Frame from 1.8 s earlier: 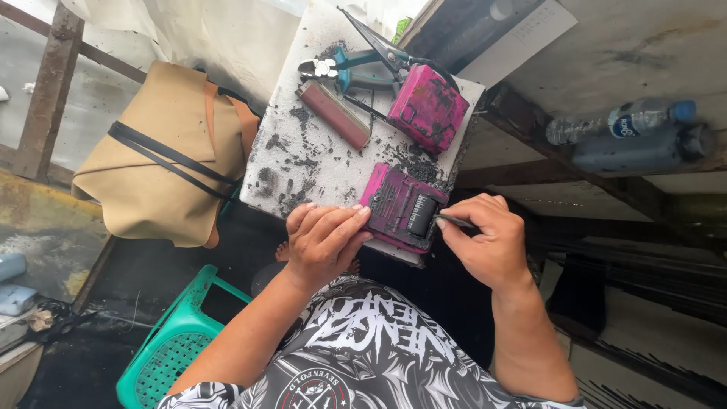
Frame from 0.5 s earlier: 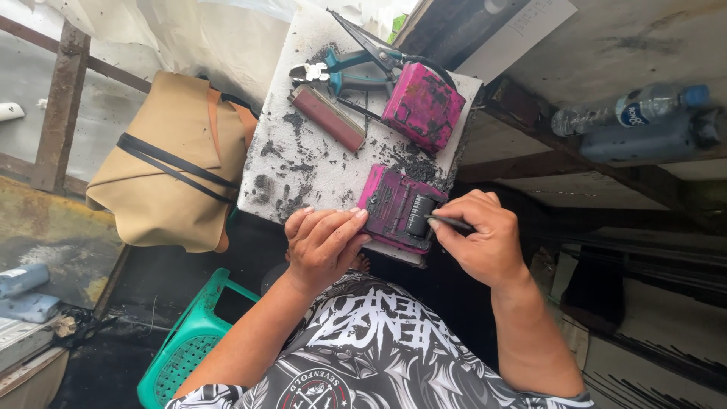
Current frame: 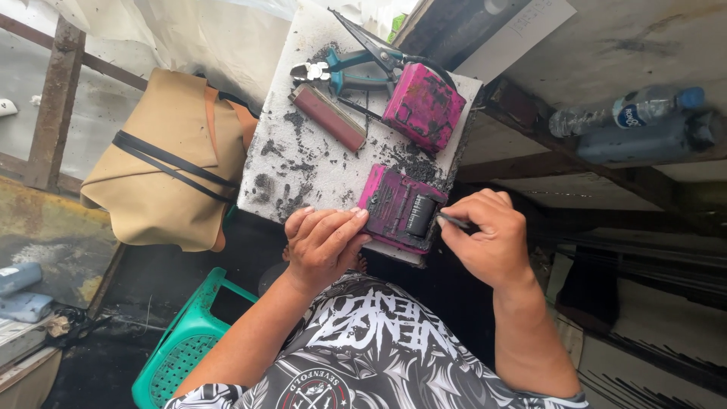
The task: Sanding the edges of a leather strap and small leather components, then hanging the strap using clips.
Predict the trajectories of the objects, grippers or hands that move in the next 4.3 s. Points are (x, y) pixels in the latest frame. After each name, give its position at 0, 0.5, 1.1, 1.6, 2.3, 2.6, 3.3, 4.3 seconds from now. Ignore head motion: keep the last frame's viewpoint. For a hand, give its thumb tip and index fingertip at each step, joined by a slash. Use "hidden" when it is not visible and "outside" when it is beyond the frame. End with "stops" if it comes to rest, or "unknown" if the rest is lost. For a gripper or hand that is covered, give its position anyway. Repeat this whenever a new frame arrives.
thin black stick tool: (457, 222) (455, 225) (460, 232) (448, 228) (463, 237) (458, 233) (472, 235) (460, 234)
right hand: (442, 216)/(443, 216) (437, 221)/(441, 216) (442, 224)/(446, 222) (428, 221)/(433, 215) (445, 229)/(451, 227) (440, 227)/(446, 224) (457, 229)/(462, 228) (442, 228)/(448, 225)

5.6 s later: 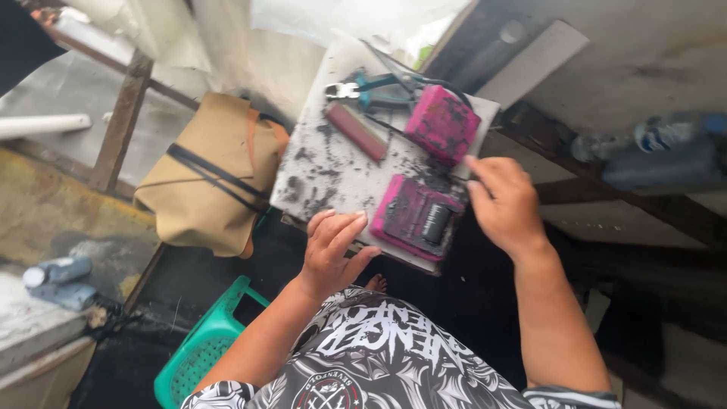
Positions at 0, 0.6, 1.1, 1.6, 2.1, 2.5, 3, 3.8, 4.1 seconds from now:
black leather strap: (214, 182) (204, 177) (197, 169) (198, 172) (199, 199) (234, 244) (335, 316) (356, 304) (316, 288)
left hand: (380, 248)/(366, 219) (243, 203)/(237, 204) (246, 177)/(228, 187) (238, 178)/(229, 190) (216, 217)/(217, 209) (248, 266)/(260, 248) (256, 281)/(264, 267) (248, 259)/(248, 242) (221, 239)/(226, 224)
right hand: (473, 181)/(468, 162) (401, 280)/(418, 275) (425, 296)/(419, 283) (417, 276)/(421, 273) (359, 289)/(359, 278) (282, 285)/(283, 284) (426, 357)/(420, 349) (494, 360)/(487, 352) (475, 362)/(468, 353)

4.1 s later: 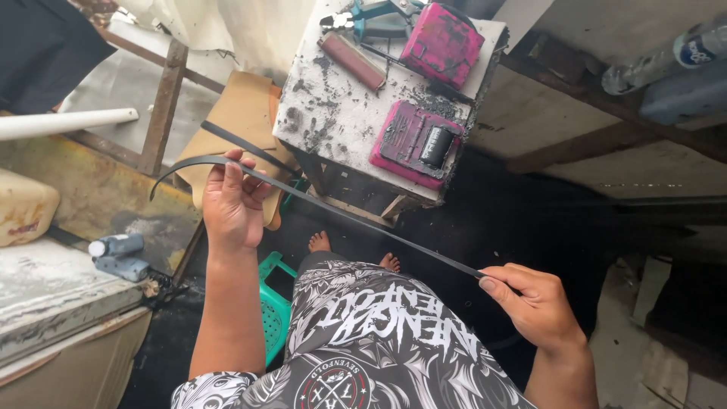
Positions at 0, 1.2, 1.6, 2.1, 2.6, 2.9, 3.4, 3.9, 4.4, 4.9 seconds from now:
black leather strap: (318, 203) (330, 158) (353, 158) (369, 52) (316, 85) (314, 113) (314, 111) (335, 125) (345, 155) (344, 155)
reddish-brown sanding block: (353, 61) (353, 61) (353, 61) (353, 61) (353, 61) (354, 64) (376, 93) (359, 206) (361, 239) (351, 257)
left hand: (231, 164)/(238, 154) outside/(305, 64) outside/(374, 46) (264, 231)/(335, 202) (274, 204)/(295, 198) (271, 192)/(286, 174) (266, 220)/(272, 217) (297, 235)/(304, 216) (329, 261)/(332, 224) (340, 270)/(335, 234)
right hand: (484, 283)/(478, 275) (380, 335)/(363, 333) (344, 331)/(355, 337) (298, 190)/(320, 182) outside (357, 85)/(374, 80) (373, 115)/(383, 96) (372, 226)/(362, 193) (358, 263)/(365, 223) (353, 291)/(353, 256)

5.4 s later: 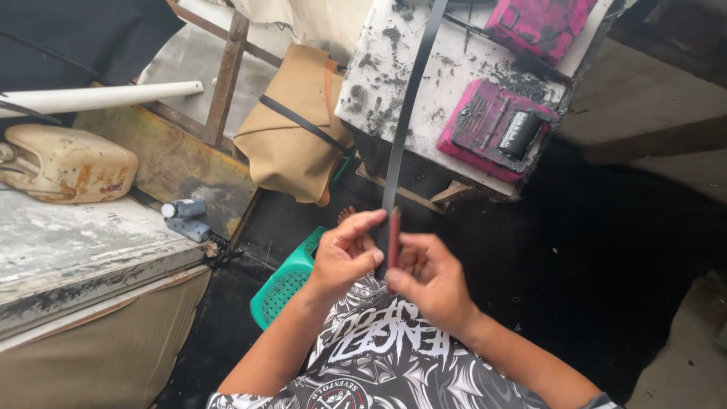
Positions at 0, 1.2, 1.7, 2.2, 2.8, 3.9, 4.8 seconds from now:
black leather strap: (401, 136) (401, 138) (395, 142) (390, 153) (382, 163) (370, 166) (360, 167)
reddish-brown sanding block: (394, 241) (395, 226) (393, 224) (389, 220) (380, 226) (373, 206) (358, 211)
left hand: (383, 253)/(380, 215) (375, 247)/(381, 233) (381, 227)/(377, 198) (375, 251)/(371, 209) (362, 236)/(367, 217) (356, 223)/(361, 204) (343, 203)/(349, 187)
right hand: (381, 278)/(395, 235) (394, 254)/(402, 217) (390, 255)/(399, 216) (385, 255)/(397, 215) (373, 259)/(386, 217) (361, 239)/(379, 200) (350, 242)/(366, 201)

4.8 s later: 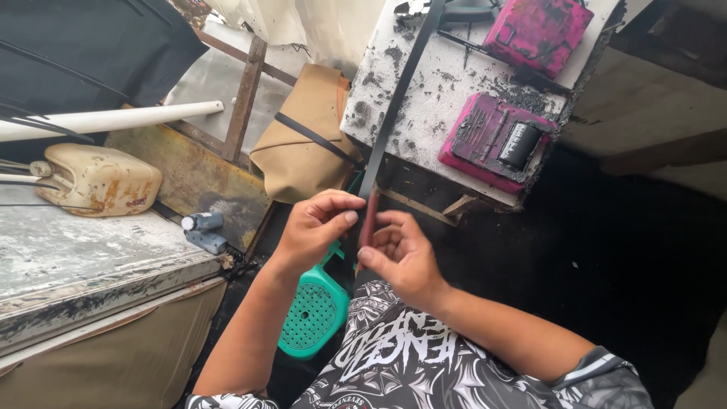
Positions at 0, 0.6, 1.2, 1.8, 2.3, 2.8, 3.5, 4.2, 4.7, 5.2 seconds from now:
black leather strap: (369, 182) (378, 181) (380, 164) (383, 151) (379, 143) (378, 149) (388, 151) (389, 154) (395, 157) (383, 153)
reddish-brown sanding block: (368, 225) (375, 228) (377, 214) (380, 198) (368, 207) (373, 197) (388, 185) (394, 176) (401, 175) (381, 205)
left hand: (354, 217)/(359, 201) (356, 247)/(363, 200) (362, 233)/(366, 196) (364, 217)/(369, 190) (351, 207)/(360, 192) (355, 224)/(363, 181) (363, 231)/(372, 188) (370, 222)/(376, 182) (370, 238)/(380, 192) (364, 216)/(370, 178)
right hand: (360, 254)/(375, 215) (365, 255)/(381, 218) (365, 242)/(384, 206) (372, 223)/(388, 191) (357, 238)/(376, 200) (361, 228)/(379, 193) (376, 214)/(395, 181) (385, 202)/(405, 169) (392, 198)/(410, 167) (368, 235)/(387, 198)

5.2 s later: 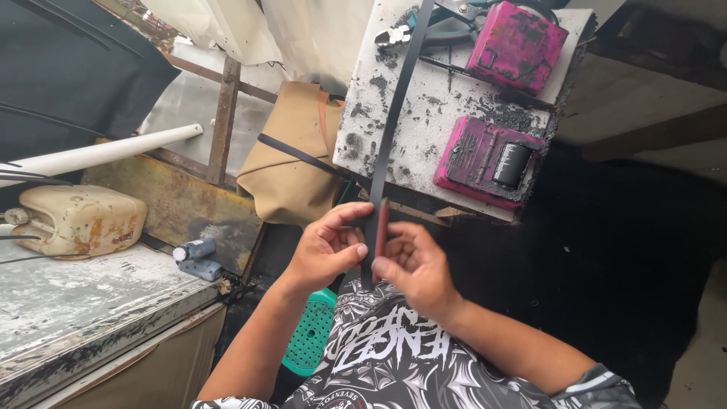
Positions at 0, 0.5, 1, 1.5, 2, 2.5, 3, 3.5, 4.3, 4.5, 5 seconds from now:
black leather strap: (378, 182) (377, 184) (389, 187) (380, 189) (377, 187) (386, 188) (384, 191) (379, 181) (380, 191) (372, 187) (385, 208)
reddish-brown sanding block: (382, 234) (380, 231) (395, 209) (387, 224) (380, 243) (393, 208) (391, 212) (384, 225) (387, 220) (379, 239) (396, 208)
left hand: (366, 247)/(368, 208) (363, 238)/(369, 226) (373, 265)/(375, 221) (369, 250)/(370, 222) (366, 258)/(368, 217) (372, 258)/(375, 217) (370, 271)/(375, 226) (368, 249)/(370, 208) (370, 247)/(374, 214) (363, 246)/(365, 208) (376, 272)/(379, 233)
right hand: (373, 267)/(387, 226) (372, 265)/(386, 225) (390, 236)/(403, 204) (383, 249)/(394, 216) (371, 272)/(384, 234) (388, 237)/(399, 204) (384, 239)/(397, 207) (378, 255)/(391, 220) (382, 247)/(393, 214) (372, 270)/(384, 232) (390, 239)/(403, 205)

